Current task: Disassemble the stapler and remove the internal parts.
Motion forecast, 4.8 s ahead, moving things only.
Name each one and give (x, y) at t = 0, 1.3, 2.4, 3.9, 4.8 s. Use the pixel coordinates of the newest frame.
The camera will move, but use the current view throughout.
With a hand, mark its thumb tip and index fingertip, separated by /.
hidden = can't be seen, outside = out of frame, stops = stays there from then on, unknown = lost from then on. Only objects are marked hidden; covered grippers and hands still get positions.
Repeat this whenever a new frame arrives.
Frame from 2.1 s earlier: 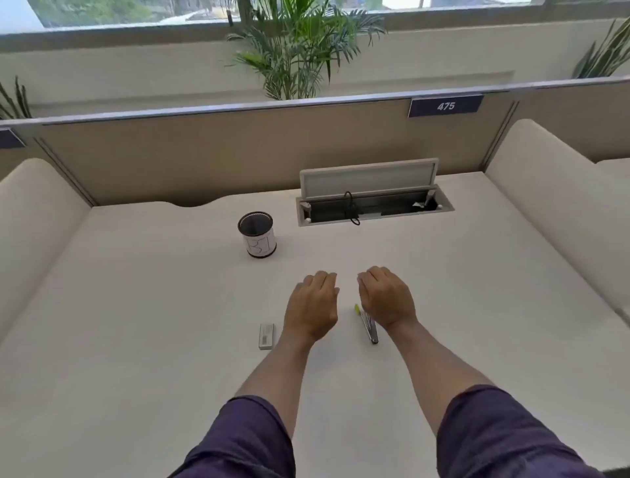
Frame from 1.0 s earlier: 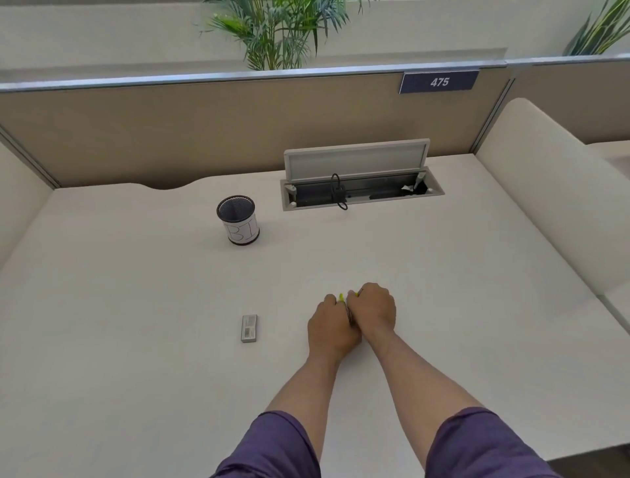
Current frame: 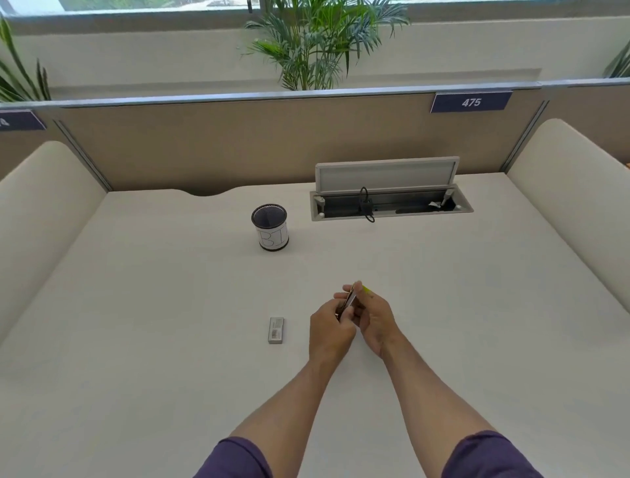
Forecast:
metal stapler with lime-green tips: (348, 304) (341, 311) (338, 314) (330, 311) (330, 297)
left hand: (349, 309)/(356, 306) (350, 315)/(361, 322) (335, 302)/(346, 318) (319, 290)/(333, 301) (298, 304)/(311, 295)
right hand: (355, 284)/(342, 292) (346, 286)/(332, 300) (336, 287)/(325, 302) (326, 292)/(320, 309) (368, 284)/(355, 289)

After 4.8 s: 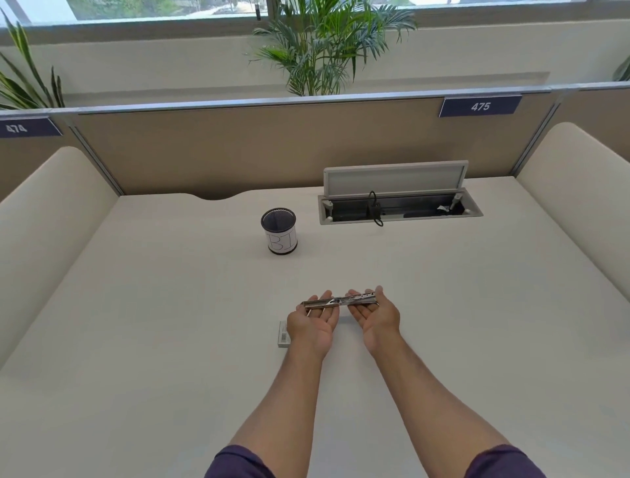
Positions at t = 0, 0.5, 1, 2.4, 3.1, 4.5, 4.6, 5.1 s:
metal stapler with lime-green tips: (340, 301) (340, 305) (359, 307) (365, 303) (347, 306) (361, 323) (362, 323) (355, 312)
left hand: (307, 308)/(321, 299) (307, 311)/(317, 301) (353, 319)/(364, 302) (359, 304)/(356, 302) (341, 321)/(347, 308) (344, 329)/(351, 327) (342, 328)/(350, 327) (340, 313)/(350, 308)
right hand: (377, 288)/(364, 293) (378, 300)/(367, 299) (374, 297)/(362, 296) (373, 296)/(360, 299) (370, 292)/(363, 293) (375, 336)/(369, 325) (374, 334)/(369, 324) (379, 310)/(378, 313)

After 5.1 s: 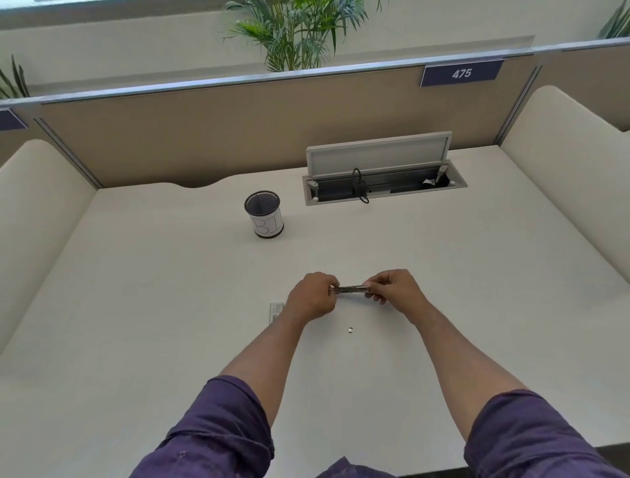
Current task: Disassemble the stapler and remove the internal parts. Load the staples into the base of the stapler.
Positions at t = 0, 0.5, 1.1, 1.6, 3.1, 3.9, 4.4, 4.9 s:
small piece of metal staples: (350, 329) (350, 329) (350, 329) (348, 327) (350, 327) (336, 311) hidden hidden
left hand: (328, 291)/(338, 286) (326, 288)/(341, 285) (326, 297)/(331, 292) (341, 301)/(342, 305) (338, 325)/(335, 303) (330, 315)/(335, 312) (333, 316)/(337, 313) (336, 311)/(339, 312)
right hand: (367, 286)/(367, 289) (377, 284)/(375, 286) (377, 287)/(377, 286) (348, 335)/(349, 327) (353, 329)/(354, 327) (344, 308)/(347, 312) (354, 316)/(345, 312) (361, 304)/(357, 307)

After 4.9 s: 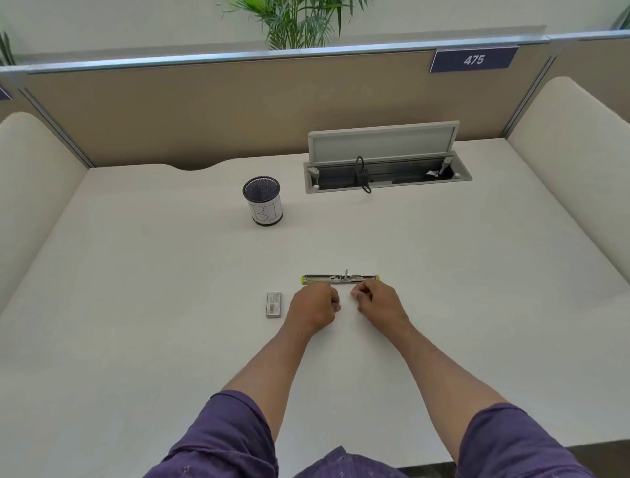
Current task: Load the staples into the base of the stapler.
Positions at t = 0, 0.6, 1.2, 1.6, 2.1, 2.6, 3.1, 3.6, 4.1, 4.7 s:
right hand: (360, 296)/(356, 299) (361, 296)/(358, 299) (361, 295)/(359, 300) (352, 297)/(353, 299) (342, 301)/(337, 297) (342, 308)/(338, 307) (345, 307)/(348, 309) (356, 300)/(352, 303) (346, 305)/(352, 307) (352, 307)/(350, 308)

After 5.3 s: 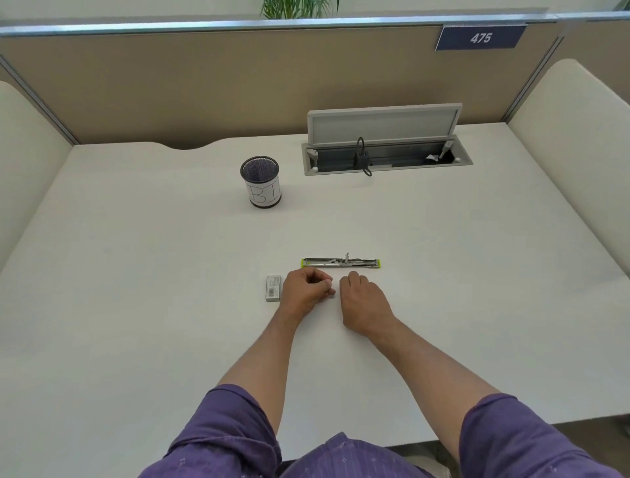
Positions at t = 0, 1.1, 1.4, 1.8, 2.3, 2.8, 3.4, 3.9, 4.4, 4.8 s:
left hand: (327, 286)/(329, 283) (333, 290)/(335, 290) (330, 289)/(335, 289) (329, 290)/(335, 288) (341, 284)/(338, 279) (342, 291)/(334, 290) (330, 291)/(333, 295) stops
right hand: (353, 303)/(347, 289) (346, 290)/(349, 295) (351, 293)/(346, 292) (350, 304)/(350, 290) (340, 274)/(336, 283) (345, 285)/(344, 286) (354, 280)/(353, 281) stops

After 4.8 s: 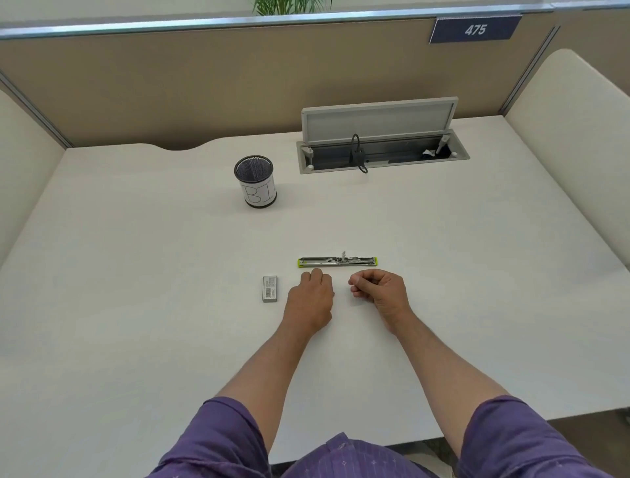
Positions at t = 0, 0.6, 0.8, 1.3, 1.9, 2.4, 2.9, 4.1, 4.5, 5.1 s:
small staple box: (270, 289) (270, 289) (270, 289) (270, 289) (270, 289) (270, 289) (277, 281) (267, 276) (265, 273) (268, 279)
left hand: (324, 292)/(323, 284) (307, 277)/(312, 267) (285, 236)/(291, 228) (242, 168)/(245, 164) (253, 168)/(254, 169) (263, 192)/(261, 191) (281, 284)/(263, 277) (261, 279)/(247, 275) (259, 278)/(248, 273) (270, 286)/(267, 274)
right hand: (354, 280)/(352, 280) (335, 269)/(334, 272) (304, 221)/(304, 225) (266, 160)/(263, 163) (261, 167)/(257, 166) (270, 191)/(272, 189) (284, 277)/(273, 265) (274, 284)/(280, 271) (274, 284)/(278, 267) (294, 275)/(290, 266)

